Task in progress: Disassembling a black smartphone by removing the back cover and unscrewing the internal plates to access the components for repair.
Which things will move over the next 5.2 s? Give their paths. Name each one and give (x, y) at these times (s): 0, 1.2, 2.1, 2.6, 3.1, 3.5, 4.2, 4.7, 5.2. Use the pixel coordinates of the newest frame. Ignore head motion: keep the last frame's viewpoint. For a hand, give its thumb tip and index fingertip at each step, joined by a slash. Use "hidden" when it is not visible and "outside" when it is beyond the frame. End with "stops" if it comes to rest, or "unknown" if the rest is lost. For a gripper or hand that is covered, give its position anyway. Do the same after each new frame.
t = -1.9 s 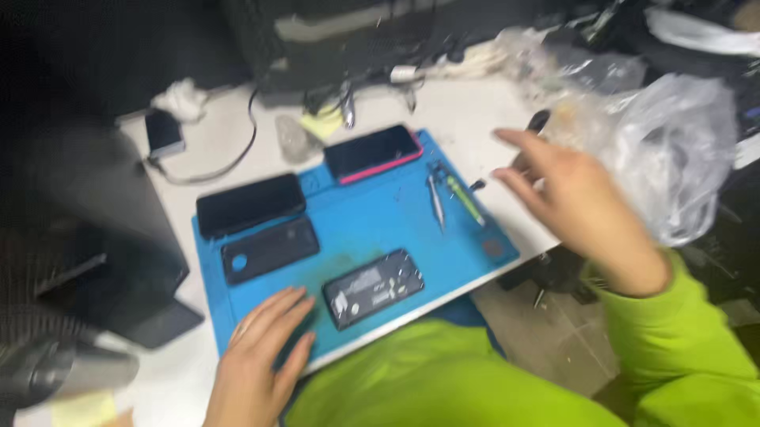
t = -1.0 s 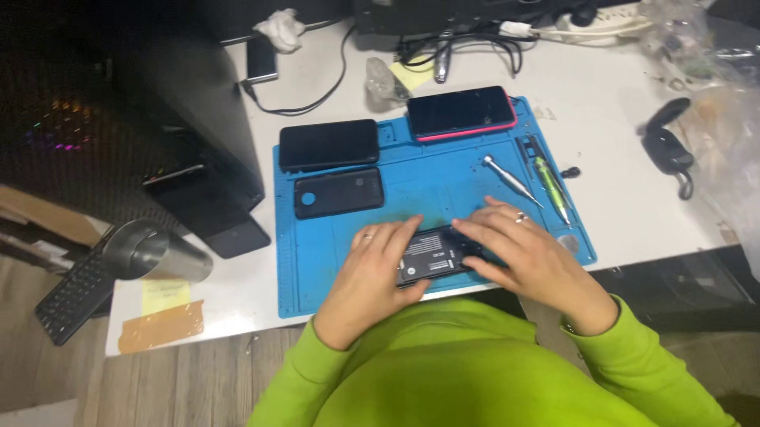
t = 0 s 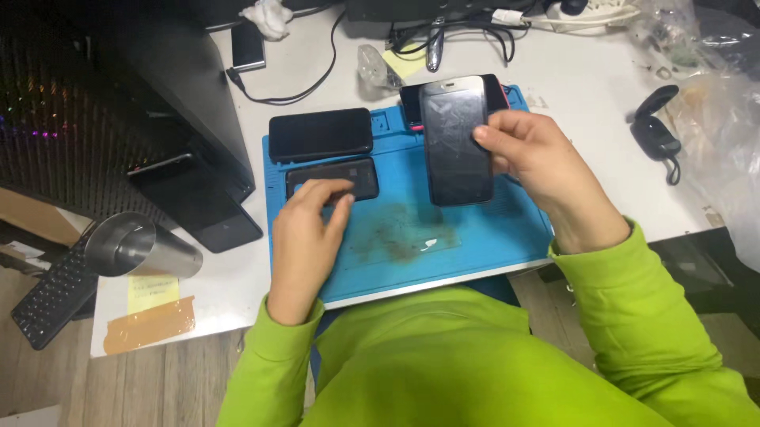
small black Motorola smartphone: (457, 140) (486, 207) (418, 227) (426, 229) (426, 243) (411, 251) (413, 247) (393, 235) (434, 233)
black back cover with round camera hole: (332, 178) (389, 204) (421, 189) hidden hidden hidden hidden hidden hidden
left hand: (346, 195)/(352, 185) (366, 222)/(359, 179) (398, 237)/(398, 206) (413, 249)/(422, 228) (421, 259)/(424, 244) (422, 261)/(418, 257) (405, 251)/(413, 239) (384, 256)/(371, 211) (420, 248)/(423, 227)
right hand: (475, 129)/(472, 138) (470, 208)/(451, 216) (428, 244)/(440, 225) (446, 241)/(437, 189) (430, 243)/(407, 232) (416, 262)/(398, 224) (419, 253)/(407, 226) (445, 233)/(426, 216) (473, 237)/(457, 214)

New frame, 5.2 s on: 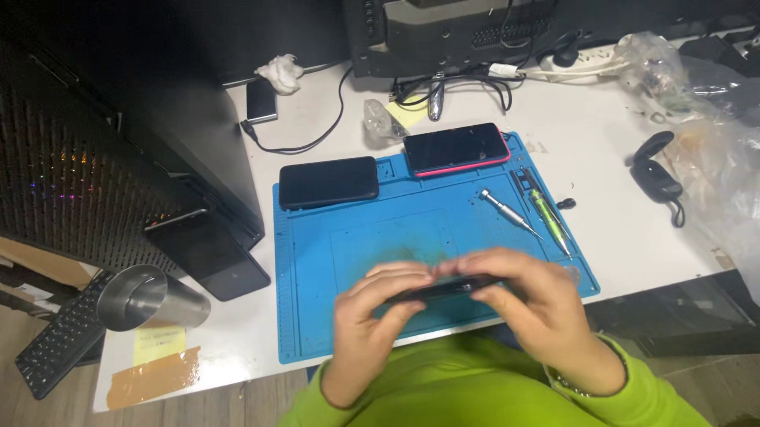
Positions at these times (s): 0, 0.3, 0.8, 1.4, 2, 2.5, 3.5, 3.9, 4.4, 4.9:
small black Motorola smartphone: (439, 288) (429, 323) (414, 299) (408, 298) (371, 290) (381, 289) (440, 257) (402, 247) (403, 260) (336, 209)
left hand: (426, 301)/(428, 280) (442, 340)/(454, 275) (400, 321)/(420, 273) (393, 318)/(425, 291) (309, 282)/(331, 270) (350, 290)/(357, 272) (419, 282)/(423, 259) (402, 276)/(394, 271) (420, 289)/(413, 254) (367, 280)/(376, 291)
right hand: (479, 293)/(462, 269) (453, 330)/(432, 304) (425, 315)/(421, 284) (432, 307)/(419, 306) (398, 309)/(380, 282) (407, 305)/(397, 291) (470, 247)/(474, 227) (428, 297)/(453, 226) (411, 289)/(412, 236) (374, 241)/(355, 191)

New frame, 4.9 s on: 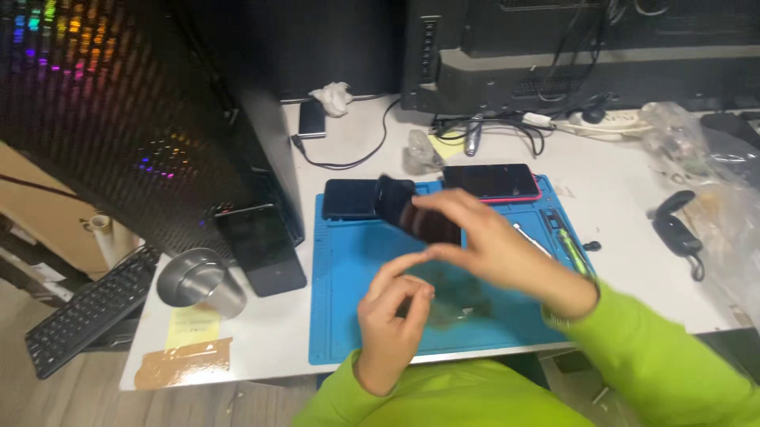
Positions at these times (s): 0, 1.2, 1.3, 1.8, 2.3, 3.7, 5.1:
small black Motorola smartphone: (416, 211) (409, 174) (389, 197) (394, 196) (401, 193) stops
large black smartphone: (356, 198) (373, 127) (382, 125) (413, 156) (486, 226) (506, 325) (530, 308)
black protective phone case: hidden hidden hidden hidden (490, 227) (507, 320) (529, 289)
left hand: (423, 283)/(428, 296) (389, 153)/(356, 87) (392, 156)/(363, 89) (423, 179)/(446, 128) (440, 176)/(467, 161) (530, 288)/(504, 300) (544, 301)/(558, 297)
right hand: (427, 251)/(414, 204) (413, 198)/(404, 154) (397, 215)/(386, 166) (445, 150)/(426, 143) (503, 267)/(512, 235) (535, 351)/(532, 343) (532, 315)/(550, 300)

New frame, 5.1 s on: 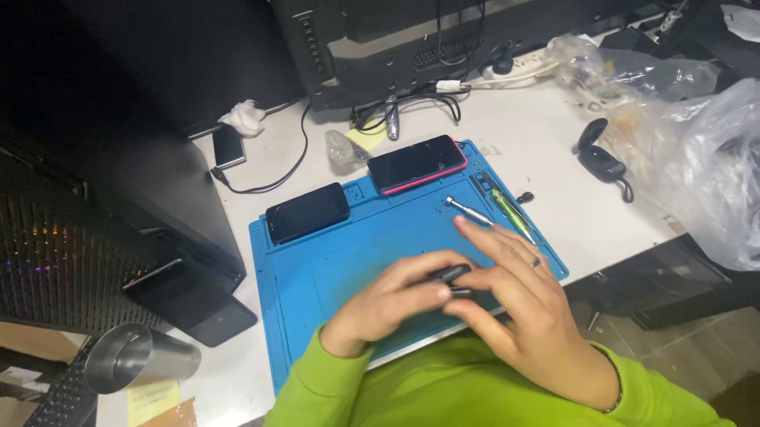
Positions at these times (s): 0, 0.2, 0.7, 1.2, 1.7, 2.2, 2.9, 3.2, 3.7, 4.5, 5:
large black smartphone: (457, 291) (469, 289) (484, 305) (491, 243) (470, 226) (467, 293) (356, 278) (380, 284) (386, 283) stops
black protective phone case: (446, 275) (453, 276) (465, 289) (346, 222) (314, 201) stops
small metal pry pick: (536, 265) (536, 265) (536, 265) (536, 265) hidden hidden (542, 267) hidden hidden (395, 266) (396, 272)
left hand: (452, 289)/(473, 276) (469, 293)/(478, 280) (475, 301)/(489, 287) (283, 203)/(290, 179) (269, 215)/(256, 188) (424, 272)/(460, 263) (345, 276)/(374, 244) (390, 284)/(380, 244) (409, 301)/(359, 248) (406, 303)/(361, 249) (399, 297)/(365, 247)
right hand: (445, 305)/(460, 285) (460, 302)/(471, 287) (479, 315)/(486, 303) (530, 234)/(541, 223) (524, 210)/(518, 192) (509, 241)/(495, 227) (545, 280)/(549, 260) (543, 266)/(542, 262) (412, 263)/(400, 264) (408, 258)/(408, 271) (409, 266)/(413, 282)

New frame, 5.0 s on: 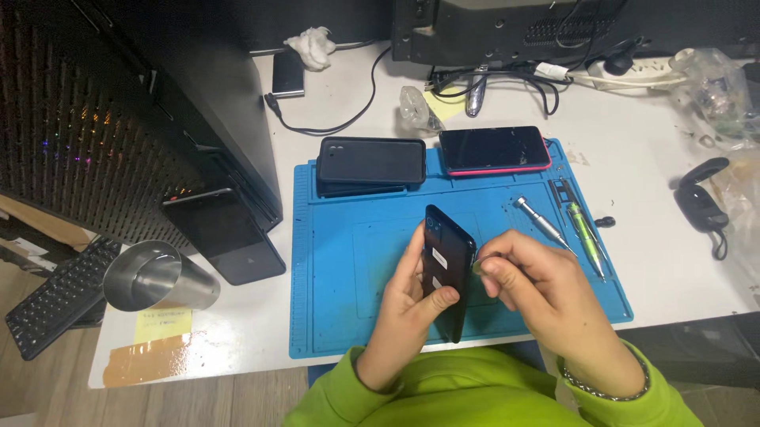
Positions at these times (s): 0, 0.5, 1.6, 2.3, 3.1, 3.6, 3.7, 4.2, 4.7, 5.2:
large black smartphone: (449, 272) (450, 273) (421, 259) (401, 252) (394, 253) (395, 253) (398, 254) (399, 251) (397, 246) (406, 248)
black back cover with white stickers: (444, 272) (445, 273) (417, 259) hidden hidden hidden hidden hidden hidden hidden
small metal pry pick: (477, 267) (478, 269) (451, 317) hidden hidden hidden hidden hidden (442, 295) (461, 294)
left hand: (458, 290)/(426, 223) (459, 291)/(426, 226) (420, 263)/(394, 220) (404, 247)/(411, 224) (393, 244)/(405, 226) (397, 245)/(405, 225) (405, 250)/(412, 226) (404, 248)/(406, 223) (417, 258)/(402, 225) (413, 255)/(414, 226)
right hand: (487, 262)/(483, 280) (486, 261)/(486, 280) (450, 334)/(461, 331) (485, 301)/(470, 294) (445, 318)/(444, 298) (444, 316)/(442, 299) (446, 311)/(438, 301) (441, 312)/(442, 303) (450, 304)/(453, 302) (461, 294)/(457, 290)

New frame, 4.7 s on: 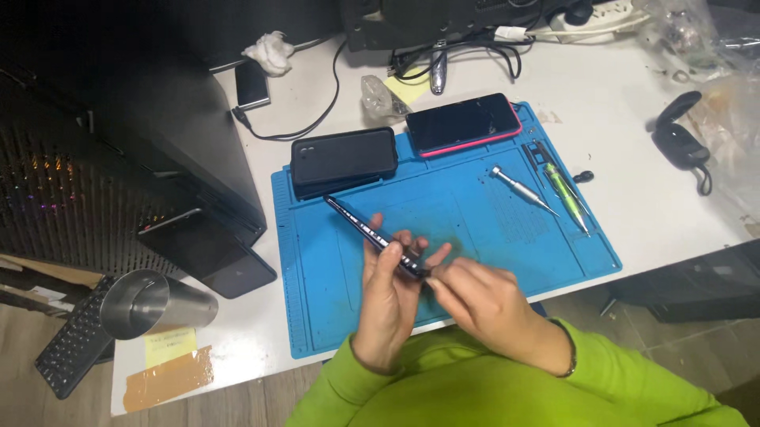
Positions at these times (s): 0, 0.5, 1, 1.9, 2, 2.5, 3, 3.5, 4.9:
large black smartphone: (378, 237) (387, 237) (390, 238) (394, 241) (402, 242) (448, 232) (455, 223) (455, 228) (470, 239)
black back cover with white stickers: hidden hidden hidden hidden hidden (441, 231) (449, 222) (449, 231) (464, 240)
small metal pry pick: (426, 278) (442, 274) (499, 263) (593, 244) (593, 245) stops
left hand: (397, 245)/(381, 215) (392, 244)/(394, 215) (403, 245)/(393, 217) (413, 260)/(402, 213) (428, 266)/(410, 212) (471, 277)/(433, 204) (467, 272)/(435, 197) (469, 281)/(446, 197) (492, 300)/(466, 207)
right hand: (434, 285)/(438, 282) (443, 273)/(439, 270) (444, 276)/(437, 276) (598, 259)/(595, 238) (595, 253)/(615, 216) (457, 294)/(447, 216) (468, 280)/(462, 200) (464, 286)/(465, 214) (474, 299)/(476, 224)

